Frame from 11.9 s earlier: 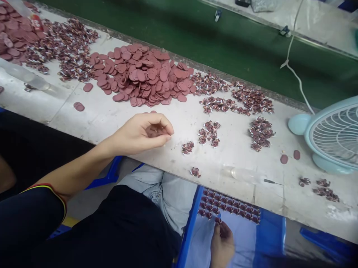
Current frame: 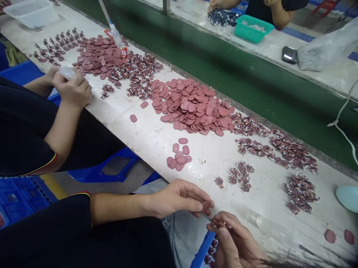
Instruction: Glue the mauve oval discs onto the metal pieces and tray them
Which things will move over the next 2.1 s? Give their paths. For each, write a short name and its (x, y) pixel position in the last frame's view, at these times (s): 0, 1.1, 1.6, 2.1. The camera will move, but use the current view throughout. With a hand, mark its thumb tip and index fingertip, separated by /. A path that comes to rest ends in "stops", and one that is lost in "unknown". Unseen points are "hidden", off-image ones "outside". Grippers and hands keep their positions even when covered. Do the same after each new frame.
small dark red metal piece: (220, 223) (225, 221) (235, 265) outside
mauve oval disc: (206, 208) (218, 221) hidden hidden
left hand: (206, 209)/(210, 202) (219, 225)/(215, 224) (185, 164)/(185, 163) (191, 160)/(187, 158)

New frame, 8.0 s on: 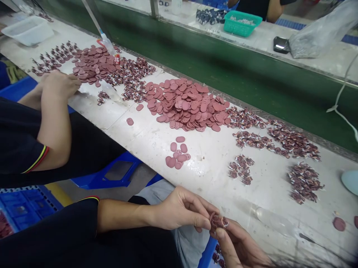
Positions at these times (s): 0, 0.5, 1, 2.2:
small dark red metal piece: (221, 222) (241, 267) outside hidden
mauve oval disc: hidden hidden (181, 157) (187, 180)
left hand: (213, 229)/(210, 221) (204, 205)/(208, 198) (185, 158)/(183, 157) (190, 180)/(195, 175)

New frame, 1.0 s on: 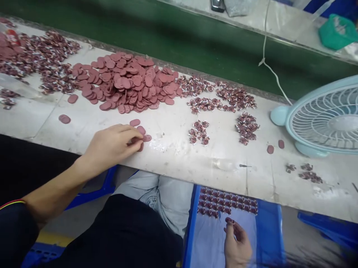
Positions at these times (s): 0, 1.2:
mauve oval disc: (139, 140) (138, 157)
left hand: (141, 139)/(142, 139) (136, 155)/(147, 150)
right hand: (229, 220)/(231, 223) (184, 160)/(188, 146)

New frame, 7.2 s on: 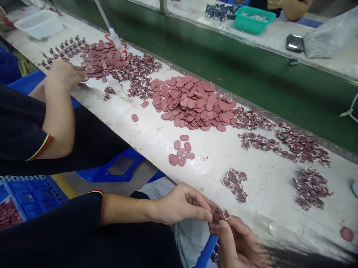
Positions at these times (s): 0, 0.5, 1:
small dark red metal piece: (223, 215) outside outside
left hand: (215, 223)/(212, 217) (196, 163)/(197, 164) (204, 163)/(206, 160)

